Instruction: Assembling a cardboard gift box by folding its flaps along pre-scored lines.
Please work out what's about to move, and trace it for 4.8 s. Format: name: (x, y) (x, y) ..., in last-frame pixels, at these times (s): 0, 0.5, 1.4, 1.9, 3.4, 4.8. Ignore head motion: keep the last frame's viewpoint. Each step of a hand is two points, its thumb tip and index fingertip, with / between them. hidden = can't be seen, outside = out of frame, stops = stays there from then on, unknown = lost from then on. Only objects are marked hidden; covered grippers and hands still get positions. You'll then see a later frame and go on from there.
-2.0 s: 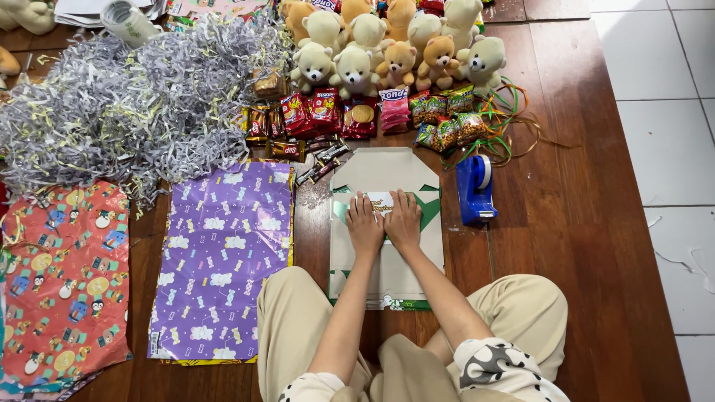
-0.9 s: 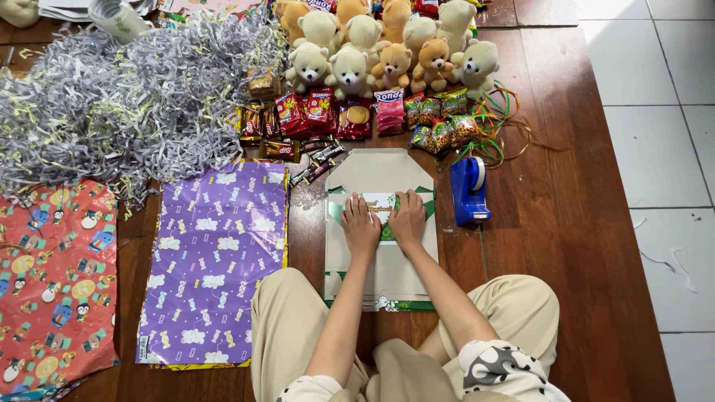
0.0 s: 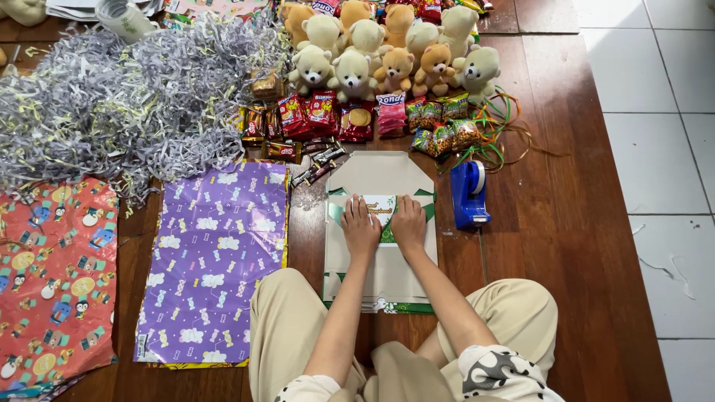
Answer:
left hand: (373, 215)/(362, 200) (385, 224)/(391, 211) (403, 264)/(395, 240) (406, 263)/(396, 241) (407, 261)/(395, 237) (390, 269)/(372, 248)
right hand: (401, 212)/(399, 196) (400, 209)/(395, 197) (393, 231)/(387, 230) (381, 209)/(385, 195) (405, 262)/(403, 242) (385, 256)/(387, 225)

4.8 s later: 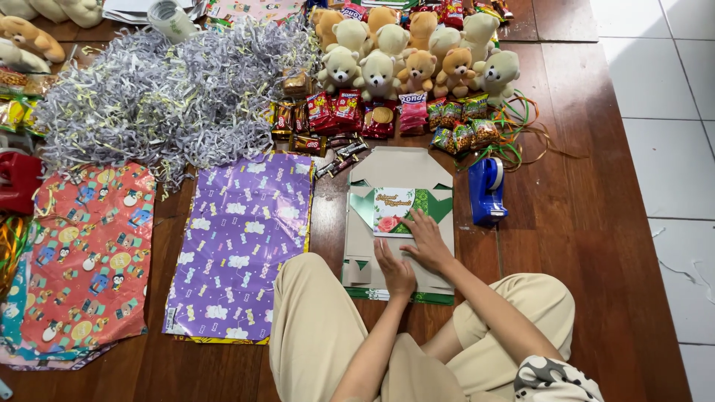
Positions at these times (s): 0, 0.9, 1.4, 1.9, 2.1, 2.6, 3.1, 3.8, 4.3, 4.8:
left hand: (400, 262)/(384, 240) (407, 257)/(407, 241) (411, 258)/(408, 237) (414, 260)/(407, 258) (400, 261)/(391, 247) (385, 222)/(387, 208) (391, 204)/(385, 183) (391, 208)/(386, 190) stops
right hand: (395, 248)/(399, 218) (428, 168)/(416, 163) (424, 176)/(406, 166) (420, 243)/(403, 222) (418, 250)/(401, 228) (404, 258)/(396, 234) (409, 210)/(418, 189) (406, 210)/(418, 192) (407, 211)/(417, 193) (407, 212)/(406, 192)

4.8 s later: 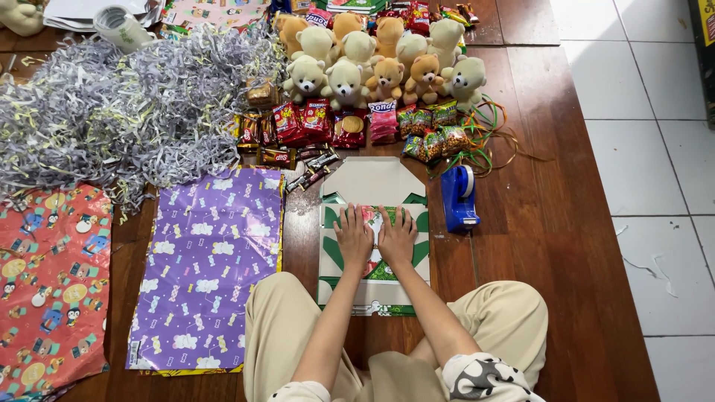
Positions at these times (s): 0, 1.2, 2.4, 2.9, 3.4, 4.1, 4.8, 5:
left hand: (367, 226)/(359, 205) (372, 222)/(374, 204) (370, 229)/(361, 209) (369, 241)/(357, 221) (366, 243)/(357, 223) (368, 241)/(361, 221) (335, 226)/(321, 215) (360, 256)/(345, 236)
right hand: (383, 225)/(381, 205) (382, 225)/(387, 205) (380, 221)/(387, 200) (380, 232)/(385, 210) (366, 226)/(369, 208) (379, 226)/(384, 207) (385, 231)/(400, 211) (385, 230)/(400, 209)

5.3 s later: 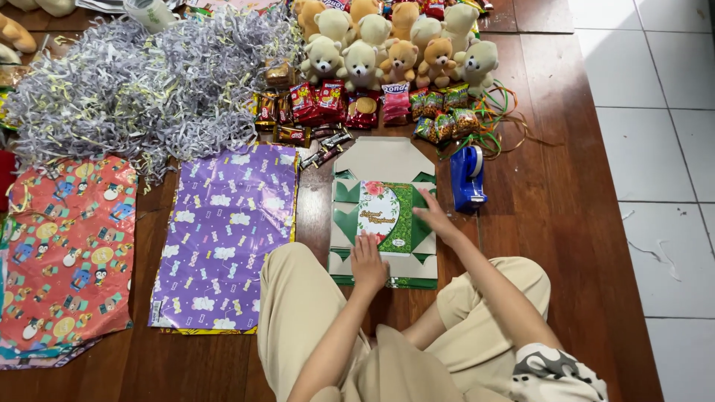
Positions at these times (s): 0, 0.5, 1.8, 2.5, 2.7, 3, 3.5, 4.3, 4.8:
green floral cardboard gift box blank: (384, 218) (385, 222) (385, 217) (388, 207) stops
left hand: (386, 261)/(372, 235) (366, 247)/(363, 229) (395, 238)/(378, 225) (391, 248)/(378, 223) (391, 248)/(378, 223) (386, 243)/(368, 221) (350, 244)/(334, 236) (354, 231)/(337, 228) (347, 228)/(338, 225)
right hand: (410, 208)/(417, 188) (380, 262)/(380, 231) (409, 214)/(397, 210) (425, 165)/(418, 160) (407, 165)/(419, 129) (385, 233)/(392, 208) (383, 232)/(389, 207) (373, 260)/(375, 234) (372, 260)/(374, 233)

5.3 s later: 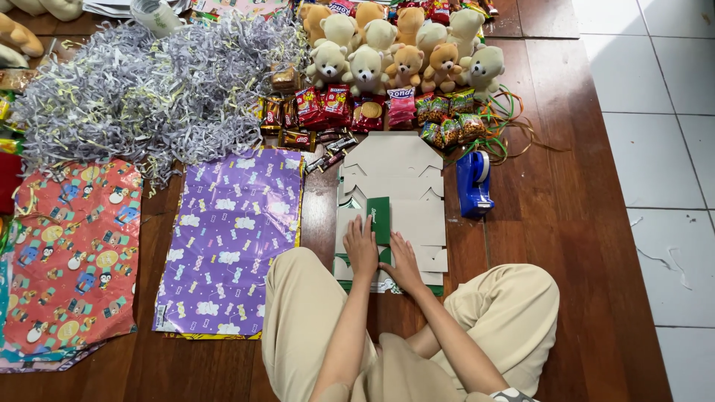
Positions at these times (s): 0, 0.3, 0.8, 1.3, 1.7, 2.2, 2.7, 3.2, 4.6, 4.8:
right hand: (377, 265)/(385, 233) (387, 241)/(388, 214) (349, 202)/(354, 183) (338, 193)/(334, 183) (337, 175)/(348, 182) (355, 183)/(367, 184) (353, 173)/(368, 173) (367, 170)/(369, 162) (359, 169)/(368, 150) (359, 160)/(365, 143)

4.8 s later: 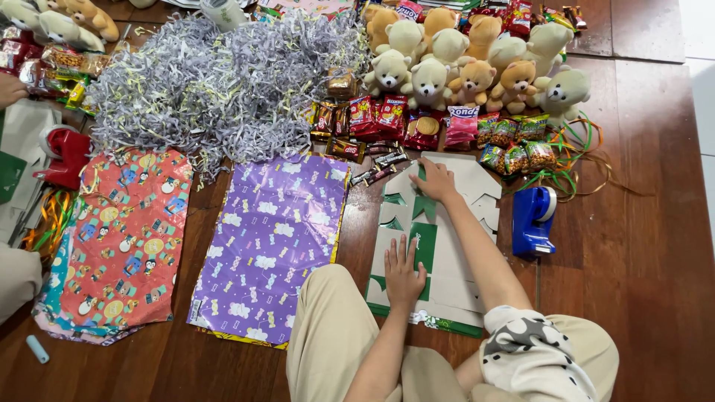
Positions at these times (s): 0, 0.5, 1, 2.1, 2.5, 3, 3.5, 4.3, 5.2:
left hand: (421, 264)/(416, 237) (410, 258)/(412, 238) (405, 260)/(409, 266) (433, 288)/(433, 263) (442, 295)/(437, 272) (449, 301)/(441, 276) (449, 301)/(430, 263) (448, 301)/(446, 275) (447, 304)/(447, 274)
right hand: (409, 177)/(417, 159) (471, 281)/(474, 265) (475, 296)/(492, 271) (436, 290)/(439, 285) (461, 274)/(471, 265) (474, 273)/(492, 259) (457, 273)/(449, 258) (438, 260)/(450, 238) (472, 231)/(496, 213)

